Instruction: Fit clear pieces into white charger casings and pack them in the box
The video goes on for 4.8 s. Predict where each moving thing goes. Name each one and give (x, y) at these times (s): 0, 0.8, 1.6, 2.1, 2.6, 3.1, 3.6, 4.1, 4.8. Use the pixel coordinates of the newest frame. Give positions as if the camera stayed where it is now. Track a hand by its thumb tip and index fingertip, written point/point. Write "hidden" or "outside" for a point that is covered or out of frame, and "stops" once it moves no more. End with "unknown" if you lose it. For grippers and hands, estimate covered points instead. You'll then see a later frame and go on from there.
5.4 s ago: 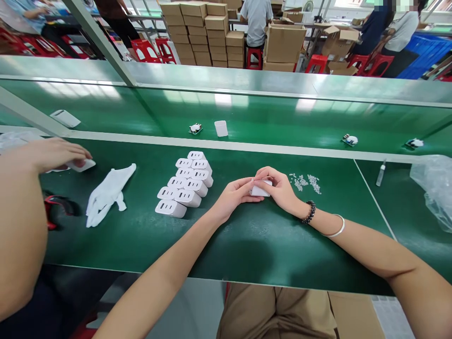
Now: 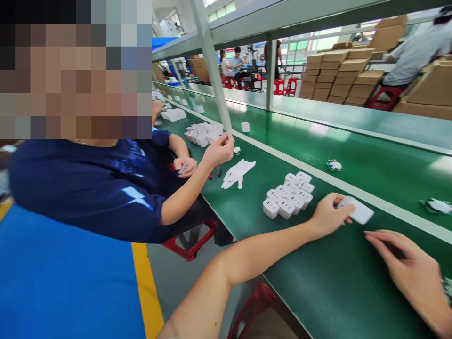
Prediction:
white charger casing: (357, 210) (347, 199) (342, 197) (359, 219) (368, 239) (411, 209) hidden hidden hidden
left hand: (355, 208)/(350, 204) (347, 197)/(344, 194) (342, 198)/(338, 194) (363, 220)/(355, 210) (367, 232)/(364, 233) (427, 197)/(408, 178) unknown

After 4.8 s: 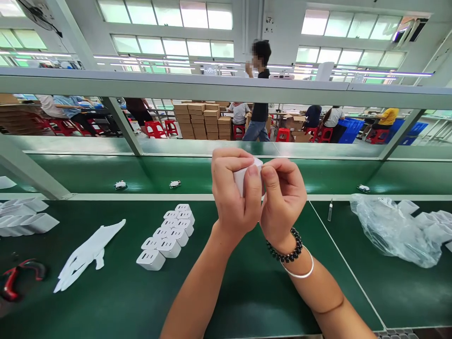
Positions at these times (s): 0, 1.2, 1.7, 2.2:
white charger casing: (249, 178) (227, 195) (224, 219) (224, 219)
left hand: (256, 170)/(255, 169) (225, 187)/(226, 191) (223, 211)/(223, 215) (223, 211)/(223, 215)
right hand: (266, 167)/(265, 173) (228, 188)/(233, 186) (223, 212)/(226, 214) (224, 211)/(227, 214)

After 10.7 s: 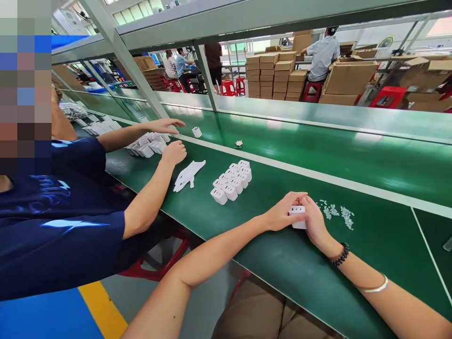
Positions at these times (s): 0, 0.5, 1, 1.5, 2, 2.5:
white charger casing: (298, 217) (279, 184) (272, 176) (273, 180) stops
left hand: (308, 217)/(309, 196) (284, 181)/(282, 178) (277, 173)/(275, 170) (285, 179)/(276, 176) (280, 178)/(277, 179) (280, 180)/(278, 184)
right hand: (301, 198)/(298, 201) (287, 172)/(285, 178) (287, 168)/(289, 175) (283, 169)/(285, 177) (281, 171)/(282, 178) (280, 175)/(283, 180)

